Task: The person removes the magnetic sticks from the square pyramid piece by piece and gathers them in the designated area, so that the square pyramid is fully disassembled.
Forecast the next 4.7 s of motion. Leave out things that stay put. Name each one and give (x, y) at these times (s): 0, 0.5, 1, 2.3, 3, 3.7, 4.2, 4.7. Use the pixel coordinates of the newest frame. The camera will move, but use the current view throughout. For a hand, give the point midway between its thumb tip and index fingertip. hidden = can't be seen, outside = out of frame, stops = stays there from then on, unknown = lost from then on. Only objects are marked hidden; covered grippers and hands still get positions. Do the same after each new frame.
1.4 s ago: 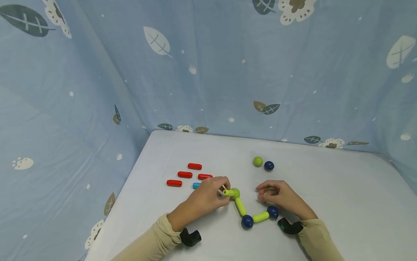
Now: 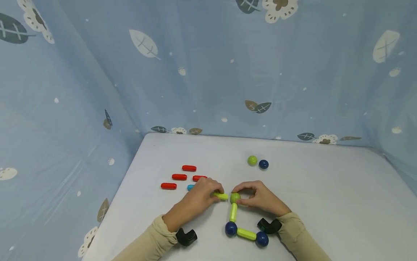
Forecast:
lime green magnetic stick: (220, 196) (213, 172) stops
green magnetic ball: (235, 198) (236, 198) (236, 198) (235, 198) (235, 199) (277, 168) stops
left hand: (220, 198) (213, 175) (213, 174) (235, 214) (233, 215) stops
right hand: (233, 199) (234, 199) (234, 199) (234, 200) (234, 200) (276, 168) stops

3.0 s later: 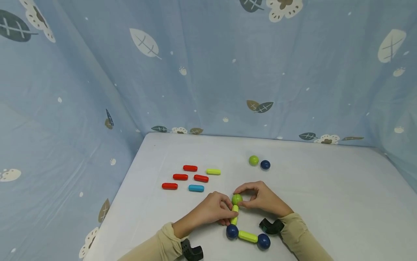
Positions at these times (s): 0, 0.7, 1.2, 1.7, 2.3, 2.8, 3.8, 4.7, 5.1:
green magnetic ball: (237, 199) (279, 169) stops
lime green magnetic stick: (235, 215) (233, 213) (233, 214) (233, 214) (235, 213) (230, 205) (225, 202) (210, 203) (202, 200)
dark blue magnetic ball: (232, 232) (232, 232) (232, 232) (232, 232) (232, 231) (233, 200) (238, 199) stops
lime green magnetic stick: (248, 236) (248, 236) (248, 236) (248, 236) (248, 234) (246, 207) (245, 214) stops
dark blue magnetic ball: (263, 241) (263, 241) (263, 241) (263, 241) (264, 238) (259, 212) (252, 229) stops
left hand: (235, 216) (233, 214) (233, 214) (233, 214) (238, 212) (232, 209) (229, 206) (210, 207) (201, 204)
right hand: (236, 200) (277, 168) (276, 169) (276, 169) (282, 164) (259, 183) (238, 199) stops

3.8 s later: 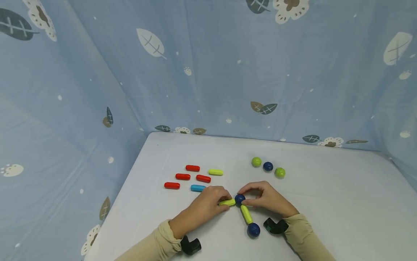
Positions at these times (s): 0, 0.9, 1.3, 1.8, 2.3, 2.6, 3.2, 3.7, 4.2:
lime green magnetic stick: (227, 202) (212, 202) (204, 199) stops
dark blue magnetic ball: (253, 230) (253, 230) (253, 230) (253, 230) (245, 233) (242, 233) (237, 235) (235, 233) (233, 231)
left hand: (230, 207) (212, 206) (203, 203) (204, 203) (220, 206) (236, 221) stops

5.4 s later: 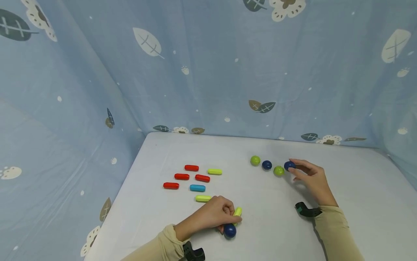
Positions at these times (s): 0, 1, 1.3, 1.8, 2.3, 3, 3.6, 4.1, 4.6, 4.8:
lime green magnetic stick: (237, 215) (237, 215) (237, 214) (236, 214) (237, 214) (233, 207) (233, 204) (230, 201) (225, 187) (226, 185)
dark blue magnetic ball: (229, 231) (229, 231) (229, 231) (229, 231) (229, 231) (243, 218) (244, 205) (244, 203) (246, 199) (246, 199)
left hand: (236, 224) (236, 223) (236, 223) (236, 223) (235, 223) (237, 211) (233, 208) (231, 204) (225, 190) (226, 189)
right hand: (289, 166) (291, 170) (291, 170) (290, 170) (296, 164) (256, 183) (243, 206) (242, 204) (245, 199) (244, 199)

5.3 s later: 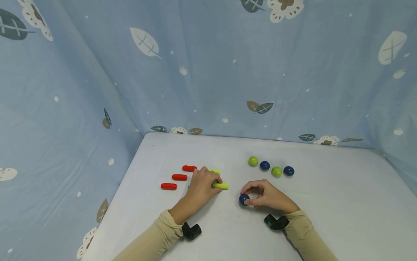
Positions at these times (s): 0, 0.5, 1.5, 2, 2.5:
dark blue magnetic ball: (244, 199) (243, 200) (301, 169) stops
left hand: (221, 189) (221, 189) (246, 246) stops
right hand: (242, 200) (243, 199) (302, 168) stops

